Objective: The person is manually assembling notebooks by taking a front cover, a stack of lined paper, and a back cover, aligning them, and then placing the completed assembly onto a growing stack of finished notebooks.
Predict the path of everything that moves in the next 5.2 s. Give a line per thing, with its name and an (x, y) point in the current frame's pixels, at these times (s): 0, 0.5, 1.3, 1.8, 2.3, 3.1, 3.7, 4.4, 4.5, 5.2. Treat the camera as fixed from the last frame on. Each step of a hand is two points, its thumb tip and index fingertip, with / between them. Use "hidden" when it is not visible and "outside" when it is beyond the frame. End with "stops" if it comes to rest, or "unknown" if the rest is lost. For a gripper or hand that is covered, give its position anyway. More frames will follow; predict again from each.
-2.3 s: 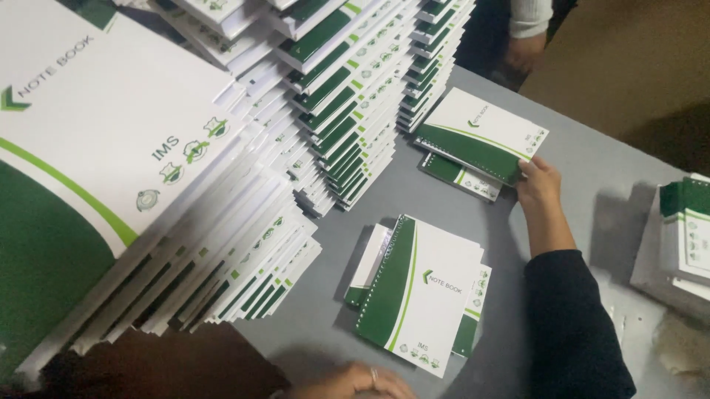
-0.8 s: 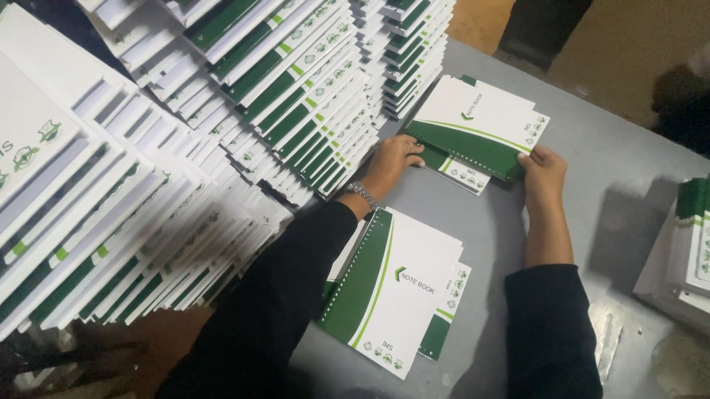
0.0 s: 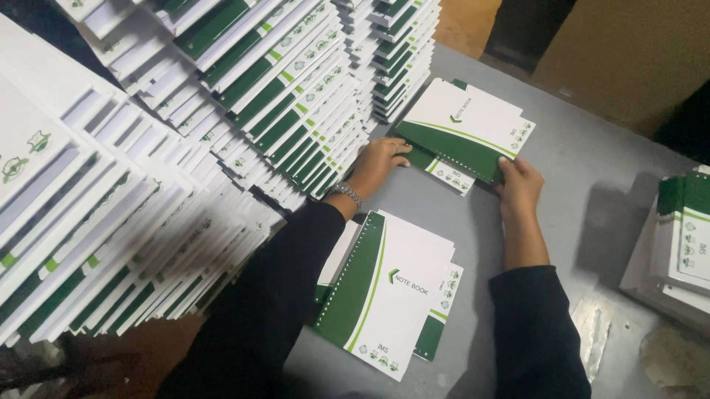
green and white notebook: (466, 130) (464, 132) (463, 131) (464, 135) (458, 143) stops
green and white front cover: (385, 293) (385, 293) (385, 293) (385, 293) (386, 289) (384, 277) outside outside outside outside
small crisscross stack of green and white notebooks: (439, 310) (439, 310) (439, 310) (439, 310) (439, 310) (439, 310) (439, 310) (439, 310) (439, 310) (389, 278)
left hand: (408, 160)/(412, 148) (409, 159)/(411, 150) (410, 167)/(408, 147) (414, 160)/(409, 143) (341, 284)/(330, 263) (343, 318)/(330, 327) outside outside outside (386, 331)/(357, 285)
right hand: (498, 157)/(506, 154) (495, 159)/(504, 155) (491, 165)/(513, 152) (474, 181)/(518, 155) (524, 238)/(533, 224) outside outside outside outside outside

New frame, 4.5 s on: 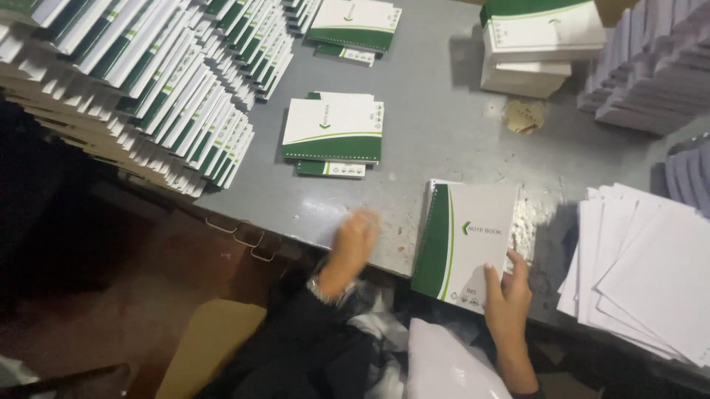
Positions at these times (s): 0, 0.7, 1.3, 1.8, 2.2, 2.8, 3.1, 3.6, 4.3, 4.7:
green and white front cover: (466, 243) (422, 220) (356, 221) (349, 211) stops
block of lined pages with printed title page: (450, 213) (450, 213) (450, 213) (450, 213) (477, 213) (449, 262) (448, 261) (418, 279) (440, 269) (447, 239)
white punched back cover: hidden hidden hidden hidden hidden (459, 216) (459, 216) (487, 249) (449, 240) (449, 240)
small crisscross stack of green and white notebooks: (334, 133) (333, 111) stops
left hand: (374, 225)/(376, 218) (344, 152)/(313, 120) (339, 226)/(317, 204) (396, 242)/(394, 221) (413, 263)/(409, 243) (417, 304)/(418, 304) (425, 305)/(426, 298) (391, 310)/(391, 282) (421, 283)/(427, 262) (431, 250)/(434, 225)
right hand: (489, 268)/(503, 253) (462, 265)/(471, 255) (383, 262)/(382, 248) (503, 274)/(515, 259) (487, 295)/(500, 276) (500, 318)/(484, 321) (503, 312)/(485, 312) (524, 293)/(546, 279) (482, 280)/(478, 261) (470, 291)/(479, 247)

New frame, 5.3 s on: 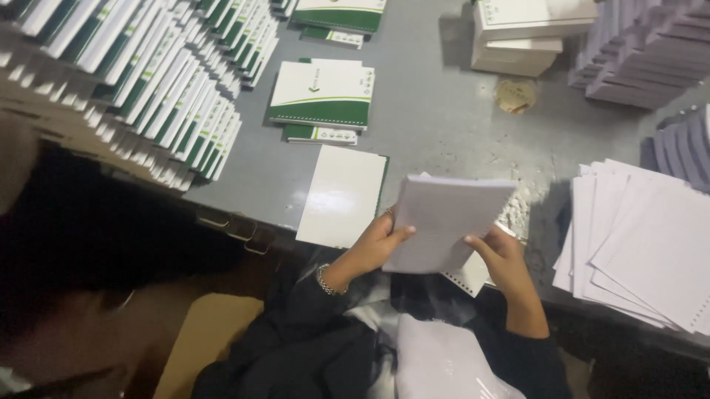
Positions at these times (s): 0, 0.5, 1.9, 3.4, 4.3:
block of lined pages with printed title page: (446, 225) (459, 231) (453, 224) (451, 219) (451, 217)
left hand: (423, 219)/(418, 223) (429, 220)/(427, 203) (458, 206)/(461, 208) (466, 216)/(467, 216) (464, 208)/(470, 204)
right hand: (461, 234)/(465, 222) (472, 237)/(487, 228) (492, 225)/(469, 217) (460, 231)/(484, 207) (461, 228)/(486, 204)

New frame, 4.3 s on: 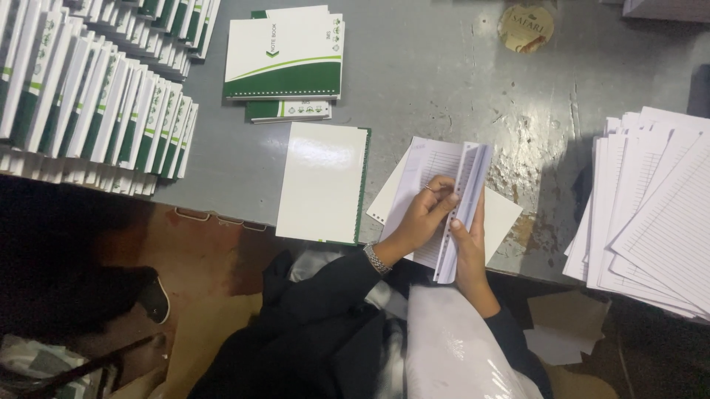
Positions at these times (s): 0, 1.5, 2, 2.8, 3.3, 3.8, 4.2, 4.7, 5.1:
left hand: (456, 193)/(464, 186) (459, 202)/(464, 190) (459, 201)/(464, 190) (459, 201)/(464, 193) (458, 200)/(462, 193) (448, 196)/(450, 171) (458, 201)/(463, 192) (460, 201)/(462, 191) (443, 196)/(447, 192)
right hand: (453, 217)/(484, 182) (452, 217)/(485, 181) (453, 217)/(485, 182) (451, 218)/(483, 183) (452, 217)/(484, 181) (446, 218)/(480, 181) (451, 217)/(482, 181) (448, 218)/(481, 181) (470, 217)/(500, 187)

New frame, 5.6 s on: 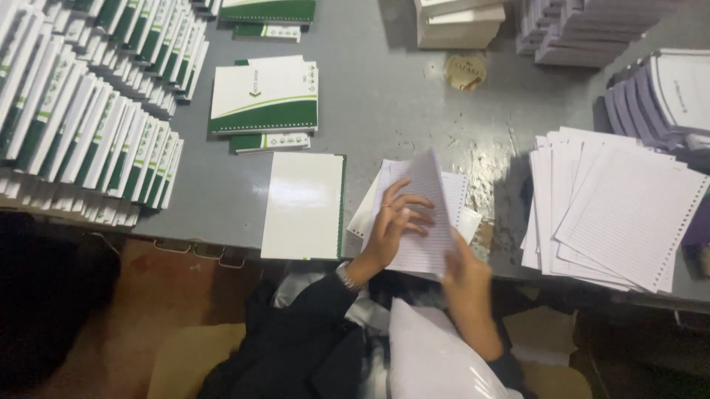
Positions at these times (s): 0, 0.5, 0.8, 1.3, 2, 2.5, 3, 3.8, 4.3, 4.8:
block of lined pages with printed title page: (413, 219) (411, 222) (413, 222) (416, 221) (489, 207) (421, 222) (426, 230) (426, 231) (424, 229) (411, 214)
white punched back cover: (414, 224) (414, 224) (414, 224) (414, 224) (396, 215) (408, 207) (408, 207) (408, 207) (408, 207) hidden
thin bunch of lined sheets: (437, 205) (621, 217) (616, 213) (610, 223) stops
left hand: (409, 209)/(410, 181) (360, 266)/(370, 285) (370, 260)/(379, 269) (384, 260)/(390, 276) (397, 238)/(395, 209) (378, 224)/(365, 203) (377, 223)/(370, 201) (364, 222)/(369, 200) (356, 222)/(359, 213) (356, 217)/(354, 207)
right hand: (449, 257)/(447, 227) (635, 274)/(683, 259) (644, 266)/(695, 255) (403, 288)/(406, 248) (517, 243)/(532, 219) (456, 236)/(472, 215) (463, 247)/(469, 229) (477, 248)/(476, 237) (471, 245)/(474, 236) (458, 245)/(469, 234)

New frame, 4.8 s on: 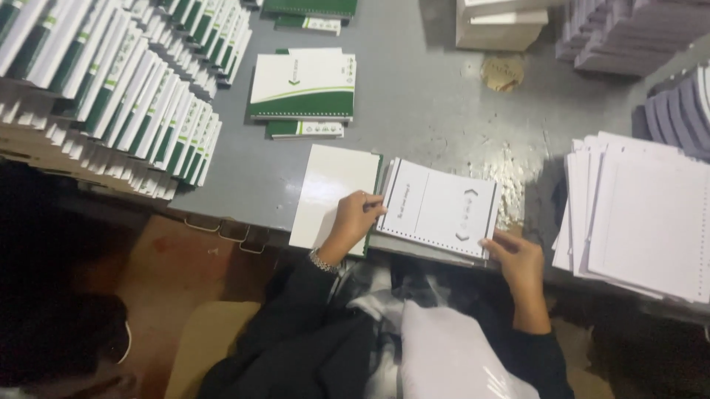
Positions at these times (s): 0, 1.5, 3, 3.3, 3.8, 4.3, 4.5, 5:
green and white front cover: (335, 198) (335, 198) (394, 183) (428, 196) (438, 202) (436, 205) (438, 208) (428, 247)
block of lined pages with printed title page: (437, 208) (437, 209) (473, 213) (473, 213) (473, 213) hidden hidden hidden
left hand: (382, 206)/(380, 197) (384, 203)/(379, 200) (381, 251)/(359, 223) (371, 217)/(343, 192) (387, 205)/(379, 184) (388, 209)/(369, 185) (381, 216)/(362, 194) (366, 258)/(359, 249)
right hand: (482, 243)/(494, 232) (485, 235)/(493, 233) (426, 250)/(431, 240) (481, 230)/(498, 215) (483, 223)/(498, 207) (492, 227)/(518, 210) (489, 236)/(517, 216) (476, 278)/(504, 262)

